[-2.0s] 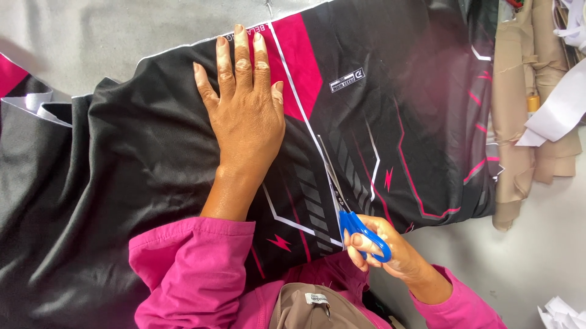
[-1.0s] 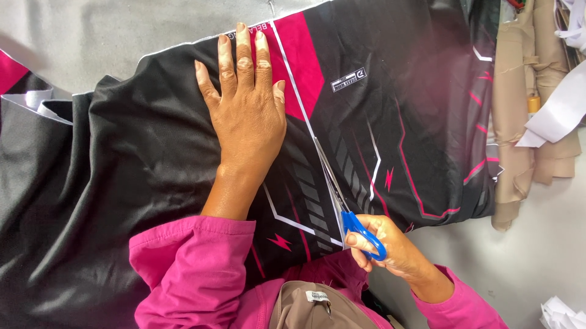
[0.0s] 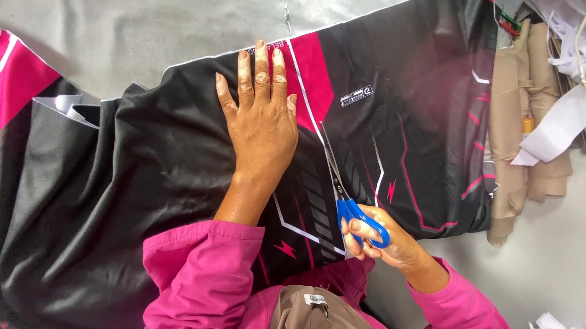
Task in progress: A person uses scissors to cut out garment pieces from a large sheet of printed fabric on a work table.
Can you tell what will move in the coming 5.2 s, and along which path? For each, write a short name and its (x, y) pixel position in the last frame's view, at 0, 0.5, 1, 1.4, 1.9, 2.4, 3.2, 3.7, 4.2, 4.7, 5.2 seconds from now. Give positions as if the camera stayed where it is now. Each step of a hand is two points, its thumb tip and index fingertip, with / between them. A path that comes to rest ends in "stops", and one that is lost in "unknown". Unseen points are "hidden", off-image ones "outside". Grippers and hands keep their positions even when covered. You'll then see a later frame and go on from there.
blue-handled scissors: (344, 198) (343, 199) (341, 200) (342, 193) (336, 177) (334, 178) (330, 165) (325, 156) (325, 157) (325, 155) (319, 137)
left hand: (292, 95)/(277, 53) (292, 96)/(277, 52) (292, 97)/(276, 51) (291, 95)/(272, 50) (286, 92)/(264, 46) stops
right hand: (349, 225)/(345, 233) (343, 225)/(350, 234) (340, 227)/(354, 237) (349, 220)/(341, 227) (339, 203)/(336, 213) (335, 204)/(341, 216) (335, 189)/(330, 202) (330, 179)/(327, 193) (324, 182)/(329, 195) (328, 180)/(328, 192) (323, 159)/(321, 175)

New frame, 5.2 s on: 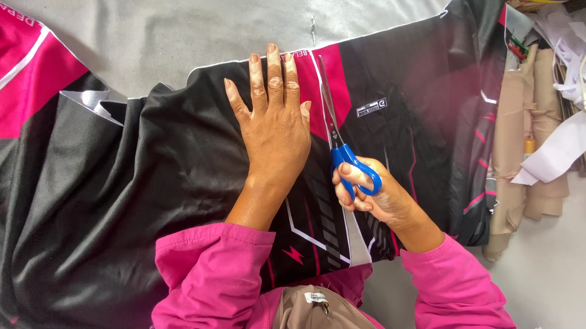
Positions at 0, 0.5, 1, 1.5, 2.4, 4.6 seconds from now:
blue-handled scissors: (338, 144) (335, 142) (333, 140) (328, 128) outside outside
black and pink garment panel with small white logo: (417, 137) (417, 137) (417, 137) (417, 137) (432, 164) hidden
left hand: (306, 101)/(288, 54) (305, 102)/(287, 54) (307, 102)/(287, 54) (306, 103)/(287, 54) (351, 144)/(349, 106) outside
right hand: (340, 166)/(336, 181) (335, 166)/(336, 181) (340, 163)/(336, 179) (332, 151)/(333, 168) (452, 314)/(433, 314) (448, 283)/(441, 280)

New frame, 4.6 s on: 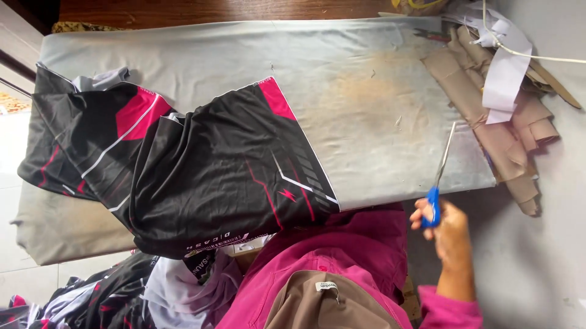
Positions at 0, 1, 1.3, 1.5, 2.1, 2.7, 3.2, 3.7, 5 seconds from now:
blue-handled scissors: (436, 187) (465, 143) stops
large black and pink printed fabric sheet: (183, 164) (181, 168) (185, 175) (177, 170) (233, 162) (239, 179) (283, 190) outside (251, 72)
left hand: outside (234, 282)/(243, 260) (267, 265)/(271, 239) (266, 249)/(269, 219) (112, 218)/(129, 184) (169, 243)/(145, 221) (40, 204)/(46, 188) outside (171, 156)/(163, 153)
right hand: (420, 202)/(420, 206) (286, 255)/(270, 248) (300, 247)/(288, 249) (283, 255)/(267, 244) (502, 153)/(499, 162) (384, 189)/(407, 182) (547, 187)/(547, 176) outside (362, 109)/(363, 106)

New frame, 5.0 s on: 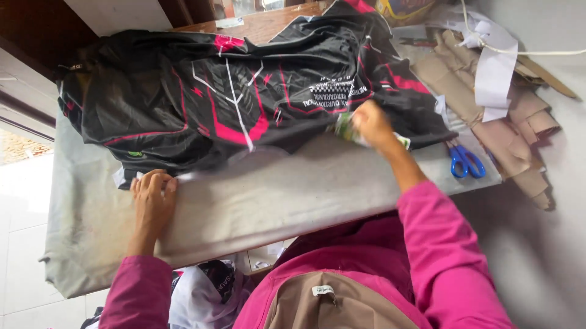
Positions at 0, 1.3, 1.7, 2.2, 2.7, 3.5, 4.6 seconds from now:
large black and pink printed fabric sheet: (247, 96) (237, 93) (243, 103) (247, 93) (244, 89) (250, 101) (276, 135)
left hand: (178, 183)/(171, 181) (116, 191)/(118, 196) (140, 205)/(143, 204) (139, 125)/(137, 134) (130, 127)/(128, 135) (171, 229)/(177, 229) (203, 46)/(204, 53)
right hand: (355, 119)/(356, 116) (387, 130)/(385, 130) (373, 169)/(373, 148) (368, 111)/(368, 113) (363, 126)/(366, 132) (429, 113)/(428, 122) (359, 19)/(355, 22)

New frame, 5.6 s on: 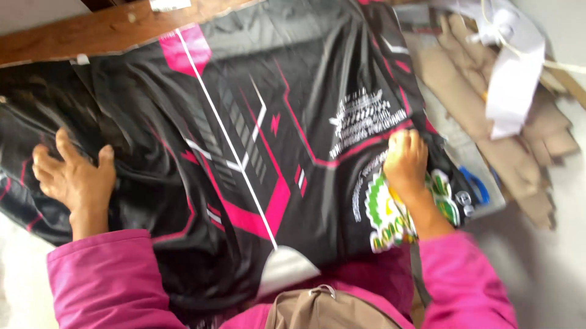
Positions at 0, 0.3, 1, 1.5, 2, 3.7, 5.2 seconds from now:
blue-handled scissors: (469, 179) (469, 179) (469, 179) (469, 179) (469, 179) (488, 180) (290, 298)
large black and pink printed fabric sheet: (243, 160) (239, 165) (243, 179) (243, 181) (241, 181) (242, 170) (242, 183)
left hand: (109, 151)/(60, 134) (44, 190)/(39, 185) (257, 302)/(250, 292) (239, 295)/(234, 292) (240, 297)/(234, 295) (40, 290)/(21, 290) (221, 177)/(206, 151)
right hand: (396, 139)/(395, 139) (399, 149)/(405, 137) (330, 274)/(332, 268) (334, 268)/(338, 268) (331, 268)/(335, 268) (488, 193)/(497, 179) (293, 328)/outside

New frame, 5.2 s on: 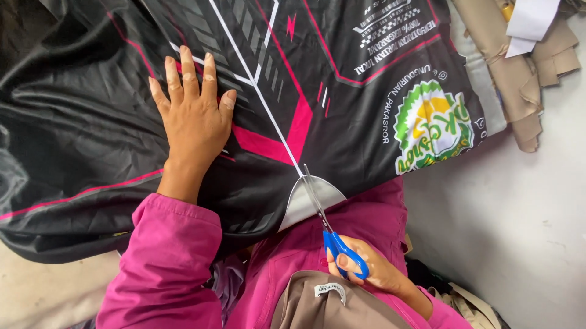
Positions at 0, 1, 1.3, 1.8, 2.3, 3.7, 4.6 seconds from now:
blue-handled scissors: (327, 227) (319, 221) (318, 218) (305, 203) (307, 205) (290, 183) (291, 184)
right hand: (336, 255)/(331, 263) (322, 248)/(332, 257) (322, 246)/(330, 254) (319, 227)/(315, 235) (316, 231)/(319, 238) (311, 206)/(308, 220) (304, 207)/(311, 218)

